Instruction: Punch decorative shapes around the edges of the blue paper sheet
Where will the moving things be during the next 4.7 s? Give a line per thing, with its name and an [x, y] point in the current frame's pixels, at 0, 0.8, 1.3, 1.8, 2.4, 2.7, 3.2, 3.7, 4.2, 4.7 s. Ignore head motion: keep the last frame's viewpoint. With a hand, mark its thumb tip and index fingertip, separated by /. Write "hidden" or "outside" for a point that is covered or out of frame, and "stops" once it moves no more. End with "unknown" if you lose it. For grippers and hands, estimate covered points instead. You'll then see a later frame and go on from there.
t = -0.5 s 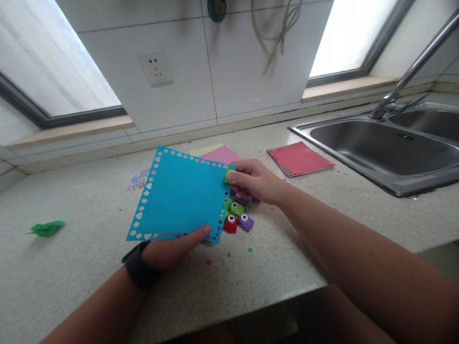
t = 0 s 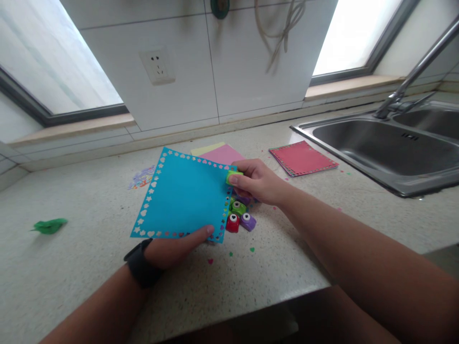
blue paper sheet with punched border: [186, 196] [185, 193] [181, 192] [180, 192] [178, 192] [177, 192] [178, 191] [176, 190] [169, 189] [172, 193]
green craft punch: [234, 178] [243, 158] [234, 178] [253, 174] [268, 192] [269, 196] stops
left hand: [214, 223]/[208, 201] [210, 216]/[204, 200] [210, 213]/[205, 199] [210, 213]/[206, 210] [208, 212]/[207, 213] [208, 212]/[208, 214] [207, 210]/[206, 208] [206, 208]/[204, 198] [203, 205]/[205, 206] [206, 207]/[203, 206]
right hand: [226, 178]/[239, 186] [244, 152]/[239, 167] [231, 175]/[244, 185] [248, 178]/[252, 177] [262, 187]/[271, 191] [262, 184]/[268, 189] [240, 166]/[241, 170] [237, 171]/[236, 173] [236, 169]/[232, 169] [233, 175]/[236, 178]

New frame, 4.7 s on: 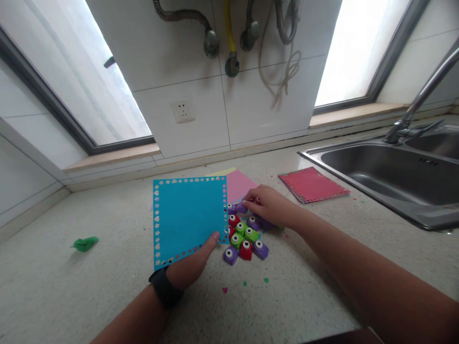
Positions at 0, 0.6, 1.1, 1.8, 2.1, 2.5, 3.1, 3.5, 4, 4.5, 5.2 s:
blue paper sheet with punched border: [190, 218] [191, 233] [190, 235] [191, 237] [197, 231] [196, 222] stops
purple craft punch: [242, 207] [261, 178] [261, 182] [254, 193] [251, 200] [252, 200] [250, 200] [249, 201] [249, 201] [248, 201] [257, 189]
left hand: [220, 233]/[216, 231] [221, 242]/[208, 221] [218, 243]/[208, 221] [219, 247]/[209, 225] [222, 249]/[211, 231] [223, 247]/[215, 235] [223, 246]/[215, 234] [224, 245]/[215, 235] [225, 246]/[216, 234] [224, 248]/[213, 226] [223, 247]/[218, 236]
right hand: [244, 202]/[247, 205] [261, 187]/[261, 169] [261, 189]/[264, 172] [254, 200]/[248, 187] [251, 203]/[248, 198] [251, 196]/[249, 200] [250, 197]/[248, 205] [247, 199]/[247, 205] [246, 200]/[248, 205] [246, 200]/[249, 205] [260, 185]/[255, 190]

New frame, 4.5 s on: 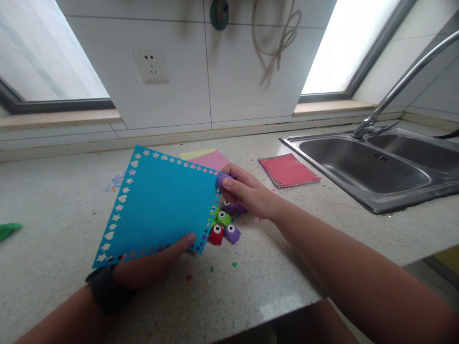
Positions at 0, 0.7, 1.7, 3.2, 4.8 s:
blue paper sheet with punched border: [161, 204] [163, 203] [164, 201] [217, 181] outside
purple craft punch: [223, 181] [235, 167] [223, 190] hidden hidden
left hand: [193, 232]/[183, 208] [191, 231]/[188, 219] [190, 232]/[189, 221] [175, 236]/[169, 264] unknown
right hand: [220, 179]/[224, 185] [239, 163]/[233, 170] [222, 190]/[223, 187] [252, 178]/[241, 186] outside/[368, 38]

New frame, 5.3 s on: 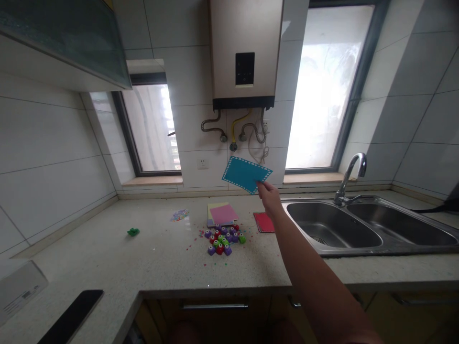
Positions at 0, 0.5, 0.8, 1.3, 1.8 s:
blue paper sheet with punched border: [247, 175] [236, 196] [232, 207] [231, 205] [232, 196]
right hand: [258, 182]/[255, 186] [252, 195]/[246, 188] [247, 205]/[243, 198] [243, 210]/[245, 199] [245, 204]/[245, 208]

